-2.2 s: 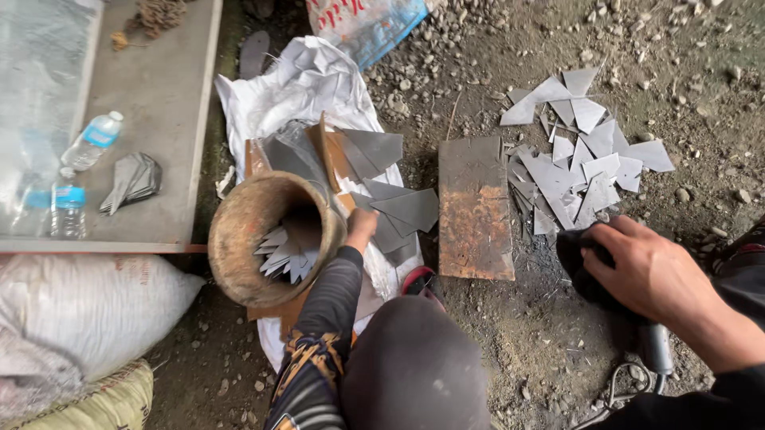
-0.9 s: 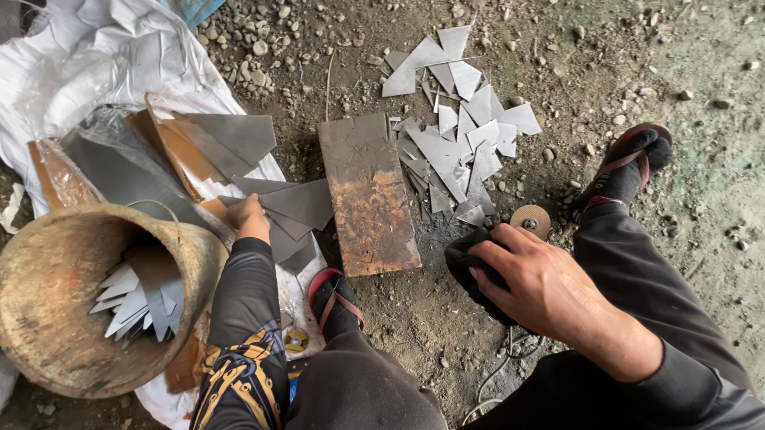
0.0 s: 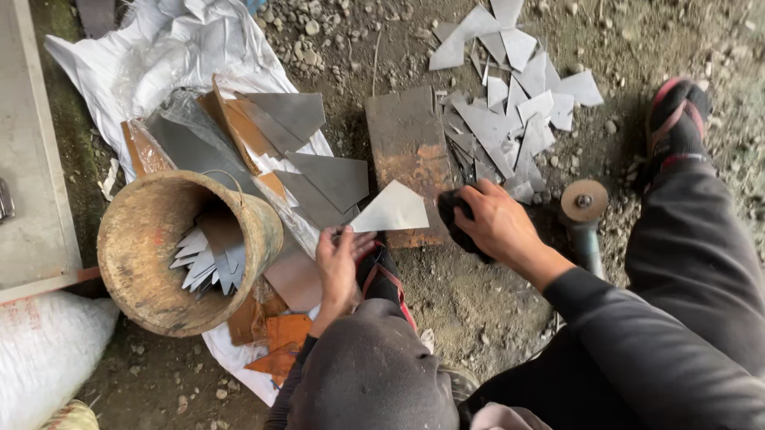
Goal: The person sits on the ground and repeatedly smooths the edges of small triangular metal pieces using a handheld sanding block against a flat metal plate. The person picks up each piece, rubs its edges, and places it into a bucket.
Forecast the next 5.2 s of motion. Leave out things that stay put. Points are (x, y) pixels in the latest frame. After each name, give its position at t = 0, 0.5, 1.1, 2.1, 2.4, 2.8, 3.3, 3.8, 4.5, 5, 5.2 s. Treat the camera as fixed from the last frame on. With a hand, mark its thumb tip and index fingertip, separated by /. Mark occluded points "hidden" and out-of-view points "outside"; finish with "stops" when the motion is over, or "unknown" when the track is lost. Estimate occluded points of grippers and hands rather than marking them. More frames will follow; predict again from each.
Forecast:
black sanding pad: (458, 220) (374, 203) (353, 214) (420, 194) (364, 203) (404, 181) (362, 213) (424, 205) (448, 172) (419, 195) (375, 208)
kite-shaped metal piece: (394, 210) (396, 195) (400, 204) (388, 212) (400, 202) (383, 216) (400, 204) (393, 206) (392, 190) (393, 217) (407, 210)
left hand: (345, 227)/(349, 225) (349, 235)/(354, 229) (338, 235)/(355, 233) (345, 235)/(357, 231) (347, 234)/(358, 230) (346, 234)/(358, 228) (346, 233)/(359, 228) (351, 225)/(354, 209) (360, 198)/(360, 195) (351, 223)/(362, 221) (350, 225)/(360, 222)
right hand: (456, 213)/(462, 199) (380, 227)/(379, 205) (365, 233)/(361, 216) (417, 203)/(423, 194) (373, 220)/(372, 205) (406, 193)/(407, 180) (369, 231)/(369, 215) (422, 214)/(431, 206) (447, 161)/(455, 155) (417, 208)/(421, 195) (381, 231)/(381, 215)

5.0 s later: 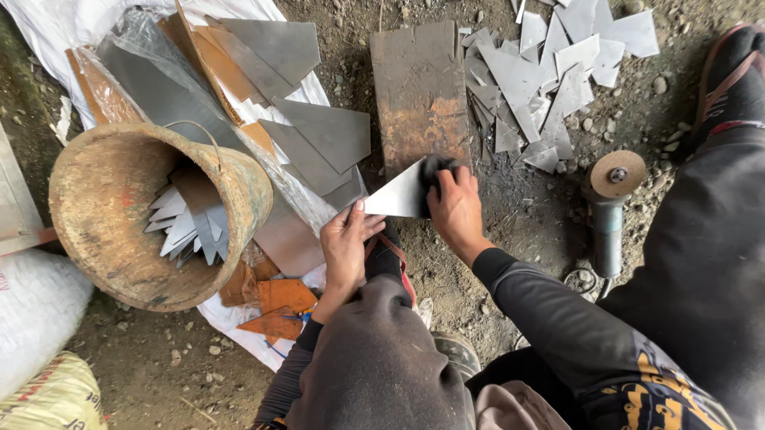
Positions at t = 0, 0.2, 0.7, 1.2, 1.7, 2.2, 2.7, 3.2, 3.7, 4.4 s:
black sanding pad: (436, 174) (385, 189) (433, 185) (369, 203) (430, 172) (428, 158) (395, 194) (432, 206) (533, 260) (559, 280)
kite-shaped metal piece: (402, 195) (417, 188) (400, 194) (410, 181) (397, 191) (400, 191) (399, 182) (399, 190) (287, 166) (198, 237)
left hand: (357, 204)/(369, 201) (355, 206)/(365, 200) (355, 206)/(367, 199) (336, 200)/(371, 209) (359, 209)/(368, 197) (357, 210)/(368, 197) (352, 211)/(366, 201) (351, 210)/(363, 200) (146, 288)/(173, 261) outside
right hand: (433, 189)/(439, 174) (391, 216)/(392, 197) (433, 197)/(438, 185) (384, 231)/(373, 211) (427, 188)/(432, 173) (430, 172)/(434, 158) (394, 216)/(401, 203) (430, 220)/(435, 212) (529, 268)/(543, 238) (537, 306)/(563, 257)

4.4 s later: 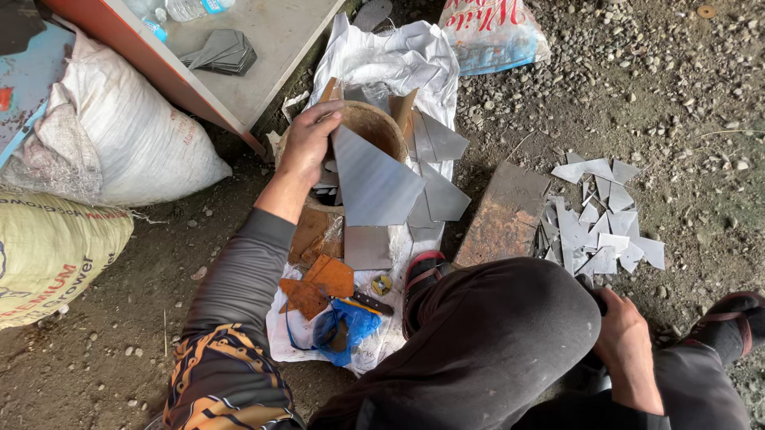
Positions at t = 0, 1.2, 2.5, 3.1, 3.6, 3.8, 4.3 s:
black sanding pad: (593, 299) (598, 294) (592, 256) (573, 251) (500, 206) (493, 207) (488, 207)
kite-shaped metal piece: (443, 196) (443, 196) (451, 185) (494, 221) (509, 227) (510, 228) (503, 233)
left hand: (338, 118)/(343, 107) (354, 153)/(347, 138) (448, 149)/(443, 152) (468, 189)/(468, 194) (467, 217)/(472, 223) (465, 217)/(469, 223) (462, 220)/(461, 228)
right hand: (574, 307)/(599, 290) (587, 299)/(604, 293) (589, 249)/(599, 244) (572, 248)/(580, 246) (500, 226)/(503, 210) (495, 227)/(497, 210) (488, 224)/(490, 211)

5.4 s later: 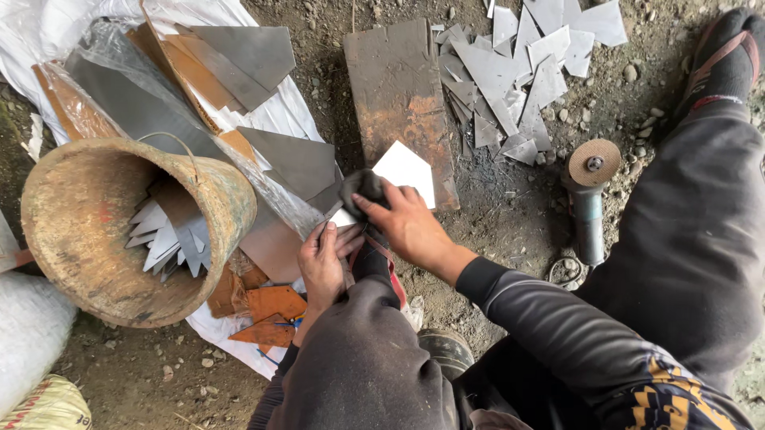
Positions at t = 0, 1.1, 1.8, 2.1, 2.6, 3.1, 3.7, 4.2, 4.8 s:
black sanding pad: (362, 192) (370, 198) (408, 164) (405, 169) (395, 182) (393, 209) (485, 221) (432, 191) (390, 199)
kite-shaped metal piece: (398, 177) (398, 179) (383, 197) (378, 199) (371, 204) (395, 188) (408, 200) (386, 193) (394, 186)
left hand: (329, 225)/(341, 220) (330, 225)/(343, 220) (339, 224)/(349, 211) (336, 223)/(346, 209) (333, 230)/(343, 216) (345, 229)/(344, 207) (371, 223)/(367, 211) (328, 213)/(342, 205) (329, 222)/(345, 218)
right hand: (377, 221)/(357, 192) (378, 218)/(371, 198) (410, 165)/(407, 145) (406, 171)/(407, 154) (396, 177)/(395, 162) (395, 224)/(395, 203) (482, 200)/(488, 178) (431, 189)/(443, 155) (395, 211)/(393, 190)

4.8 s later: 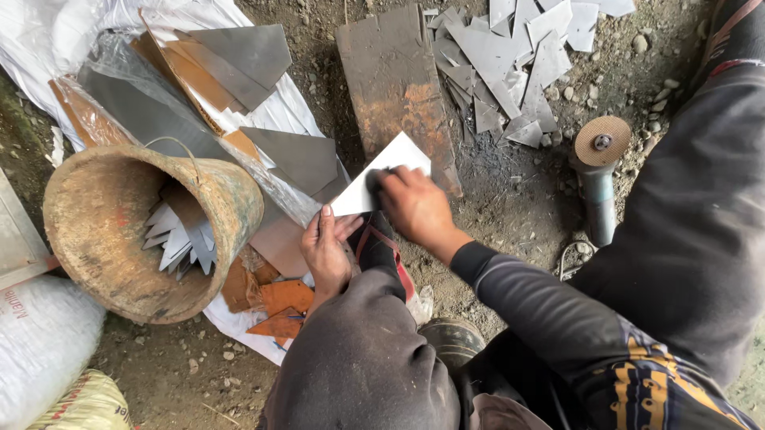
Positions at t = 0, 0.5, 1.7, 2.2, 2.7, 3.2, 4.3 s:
black sanding pad: (380, 186) (435, 176) (369, 191) (376, 171) (413, 177) (378, 173) hidden
kite-shaped metal piece: (385, 173) (380, 172) (376, 168) (364, 185) (377, 175) (366, 187) (151, 212)
left hand: (323, 212)/(340, 207) (316, 210)/(331, 202) (319, 212)/(336, 208) (328, 211)/(337, 204) (328, 212)/(337, 204) (330, 212)/(338, 203) outside
right hand: (386, 198)/(383, 176) (437, 167)/(444, 155) (367, 179)/(365, 164) (378, 160)/(375, 147) (414, 171)/(420, 164) (379, 163)/(384, 157) (507, 283)/(510, 258)

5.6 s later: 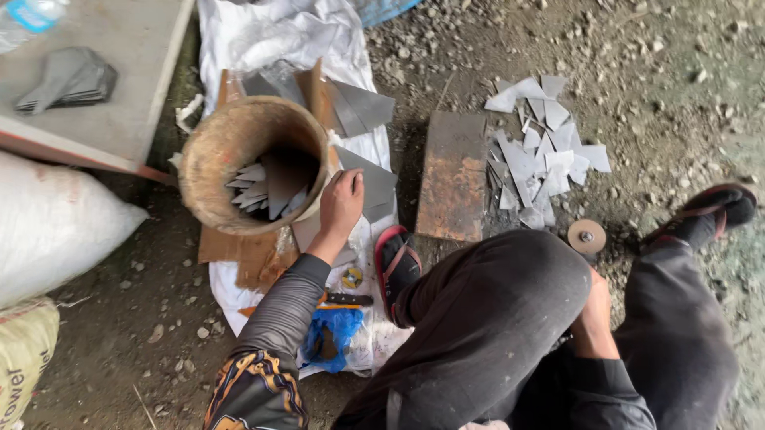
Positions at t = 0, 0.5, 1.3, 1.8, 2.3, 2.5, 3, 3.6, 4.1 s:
black sanding pad: hidden (539, 220) (539, 217) (529, 249) (499, 247) (498, 228) (450, 190) (446, 177) (458, 182)
kite-shaped metal piece: (372, 182) (374, 172) (399, 110) (454, 125) (447, 201) (439, 199) (453, 189) stops
left hand: (359, 174)/(360, 169) (365, 157)/(355, 161) (398, 90)/(389, 98) (441, 90)/(441, 87) (430, 194)/(430, 195) (416, 199)/(416, 199) (407, 185)/(410, 193) (407, 169)/(421, 183) (420, 173)/(422, 185)
right hand: (567, 268)/(568, 260) (542, 229)/(543, 223) (533, 217)/(538, 209) (544, 221)/(550, 218) (510, 221)/(514, 217) (507, 210)/(509, 203) (453, 201)/(452, 188) (446, 191)/(445, 176) (459, 191)/(460, 180)

